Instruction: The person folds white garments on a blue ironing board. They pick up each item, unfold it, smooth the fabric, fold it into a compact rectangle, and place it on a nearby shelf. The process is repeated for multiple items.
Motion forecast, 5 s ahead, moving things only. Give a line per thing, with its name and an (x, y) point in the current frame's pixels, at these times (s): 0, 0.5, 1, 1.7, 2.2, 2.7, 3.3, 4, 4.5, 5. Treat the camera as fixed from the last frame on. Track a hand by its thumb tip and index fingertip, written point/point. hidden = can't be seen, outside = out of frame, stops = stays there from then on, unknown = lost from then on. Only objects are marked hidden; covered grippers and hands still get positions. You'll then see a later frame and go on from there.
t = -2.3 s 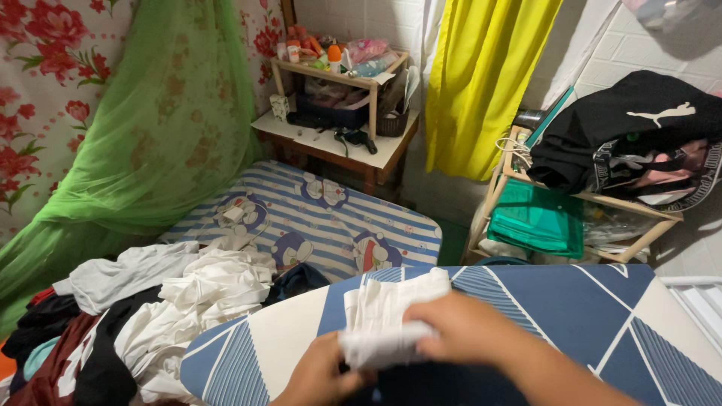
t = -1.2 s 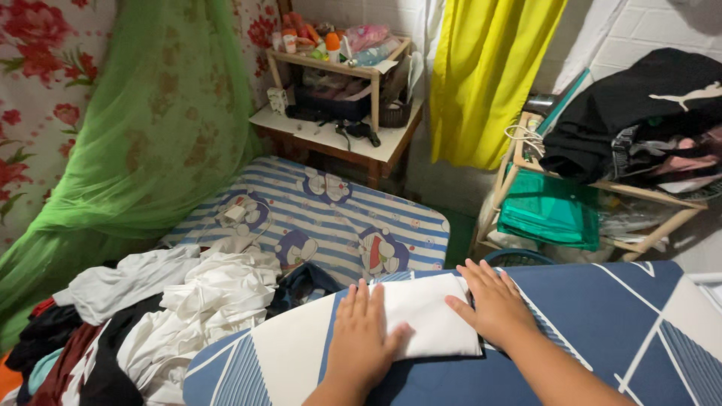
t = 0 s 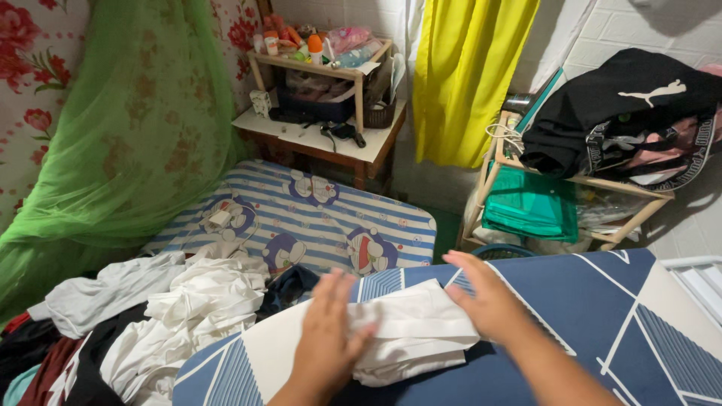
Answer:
small folded white garment: (413, 332) (397, 345) (402, 340) (412, 320) (426, 306) (509, 281) (613, 323) (610, 317) (692, 285) (699, 280)
left hand: (371, 323)/(350, 280) (372, 379)/(379, 364) (364, 354)/(328, 295) (382, 334)/(376, 316) (408, 317)/(400, 300) (486, 286)/(463, 264) (539, 309)/(503, 279) (550, 298)/(522, 269) (649, 309)/(617, 258) (534, 293)/(519, 260)
right hand: (451, 291)/(447, 267) (418, 326)/(423, 305) (429, 323)/(424, 283) (476, 290)/(445, 285) (430, 299)/(447, 274) (500, 290)/(495, 272) (591, 308)/(574, 270) (613, 317)/(609, 286) outside (700, 269)/outside

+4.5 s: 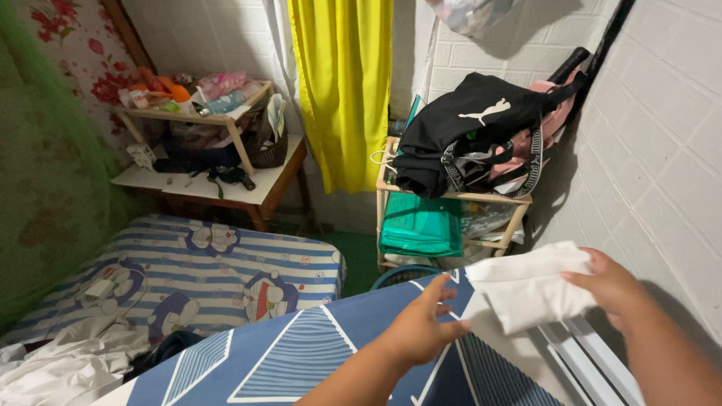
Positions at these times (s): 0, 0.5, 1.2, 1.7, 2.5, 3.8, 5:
white shorts: (79, 361) (79, 361) (79, 361) (79, 361) (55, 384) outside (285, 350)
left hand: (467, 328)/(448, 277) (379, 326)/(367, 292) (283, 346)/(262, 301) (124, 380)/(97, 341) outside/(87, 392) outside outside/(147, 399)
right hand: (565, 276)/(573, 254) (540, 269)/(558, 238) (357, 297)/(364, 253) (194, 339)/(189, 292) (100, 384)/(87, 341) outside/(55, 351) (396, 333)/(394, 329)

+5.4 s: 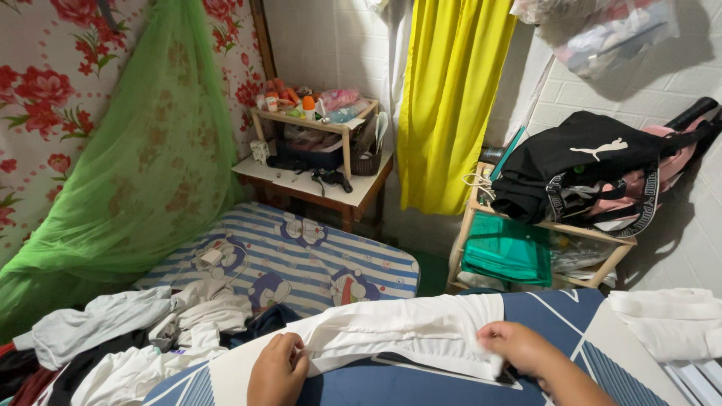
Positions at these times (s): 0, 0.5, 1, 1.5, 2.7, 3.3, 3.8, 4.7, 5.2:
white shorts: (397, 332) (399, 330) (398, 322) (403, 321) (406, 340) (401, 335) (402, 335) (405, 340) (397, 289)
left hand: (305, 356)/(300, 349) (303, 358)/(304, 343) (294, 352)/(291, 348) (287, 354)/(289, 339) (320, 395)/(313, 379) (294, 359)/(280, 369) (289, 367)/(285, 358) outside/(306, 388) (275, 299)/(280, 290)
right hand: (482, 342)/(478, 340) (493, 359)/(488, 353) (508, 322)/(514, 319) (522, 322)/(528, 310) (527, 362)/(527, 349) (525, 357)/(526, 348) (522, 344)/(520, 337) (537, 380)/(515, 363) (534, 276)/(525, 271)

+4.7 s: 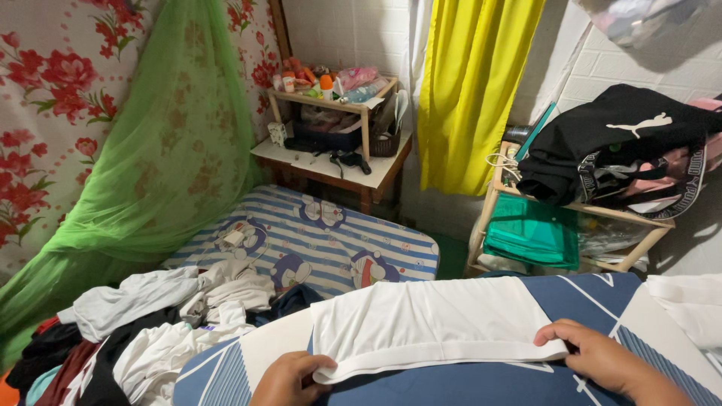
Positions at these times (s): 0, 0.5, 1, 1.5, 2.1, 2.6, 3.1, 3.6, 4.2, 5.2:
white shorts: (429, 323) (422, 272) (416, 261) (414, 321) (400, 325) (408, 320) (413, 313) (389, 190) (336, 231) (441, 337)
left hand: (320, 392)/(331, 368) (300, 281)/(304, 272) (272, 190)/(272, 198) (417, 251)/(403, 249) (400, 243)/(397, 249) (397, 253)/(402, 265) (388, 254)/(397, 236) (306, 169)/(311, 160) (286, 223)/(287, 214) (339, 326)/(324, 319)
right hand: (565, 364)/(541, 347) (564, 260)/(554, 254) (558, 175)/(537, 181) (430, 247)/(413, 245) (422, 283)/(409, 262) (421, 259)/(419, 252) (415, 266)/(413, 244) (464, 125)/(455, 109) (422, 181)/(407, 176) (537, 320)/(545, 319)

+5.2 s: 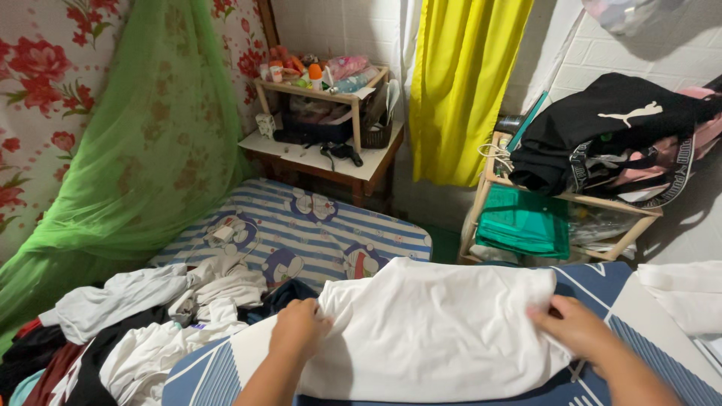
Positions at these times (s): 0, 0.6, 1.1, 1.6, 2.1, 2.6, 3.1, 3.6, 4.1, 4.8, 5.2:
white shorts: (434, 329) (443, 333) (444, 339) (442, 334) (445, 334) (440, 330) (444, 333) (442, 332) (435, 329) (452, 264) (443, 226)
left hand: (332, 320)/(316, 314) (317, 343)/(314, 314) (330, 309)/(327, 304) (340, 301)/(321, 294) (319, 397)/(334, 377) (322, 370)/(319, 358) (327, 387)/(316, 367) (310, 388)/(299, 374) (301, 384)/(305, 367) (225, 255)/(231, 235) (232, 222)/(236, 215)
right hand: (530, 310)/(538, 309) (561, 318)/(563, 306) (533, 300)/(536, 293) (541, 296)/(554, 284) (579, 392)/(582, 361) (573, 403)/(576, 385) outside/(578, 387) (591, 390)/(592, 380) outside/(573, 389) (708, 233)/(707, 217) (671, 208)/(657, 189)

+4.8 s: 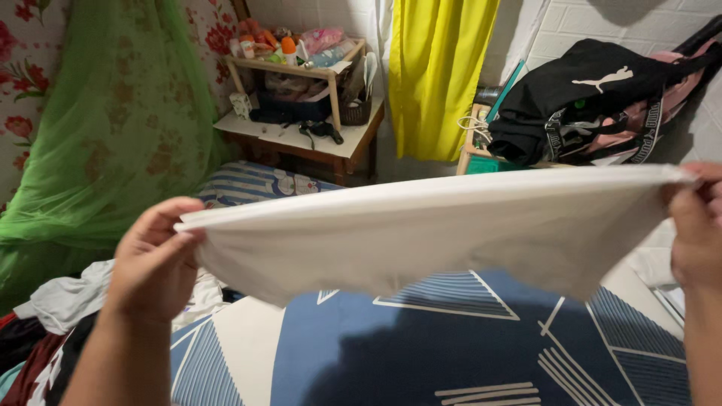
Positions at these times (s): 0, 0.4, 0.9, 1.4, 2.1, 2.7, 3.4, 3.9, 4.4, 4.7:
white shorts: (429, 231) (418, 193) (420, 332) (409, 285) (414, 291) (410, 289) (411, 293) (403, 289) (417, 287) (423, 314)
left hand: (196, 232)/(201, 212) (200, 198)/(203, 190) outside/(247, 398) (267, 262)/(268, 264) (325, 278)/(326, 260) (360, 309)/(331, 268) (283, 363)/(290, 325) (280, 347)/(279, 325) (237, 289)/(237, 277) (287, 299)/(287, 295)
right hand: (675, 190)/(675, 174) (641, 167)/(628, 149) (604, 358)/(591, 350) (540, 232)/(530, 234) (496, 237)/(499, 222) (453, 283)/(465, 250) (545, 320)/(537, 280) (540, 301)/(522, 278) (589, 239)/(573, 224) (535, 263)/(526, 262)

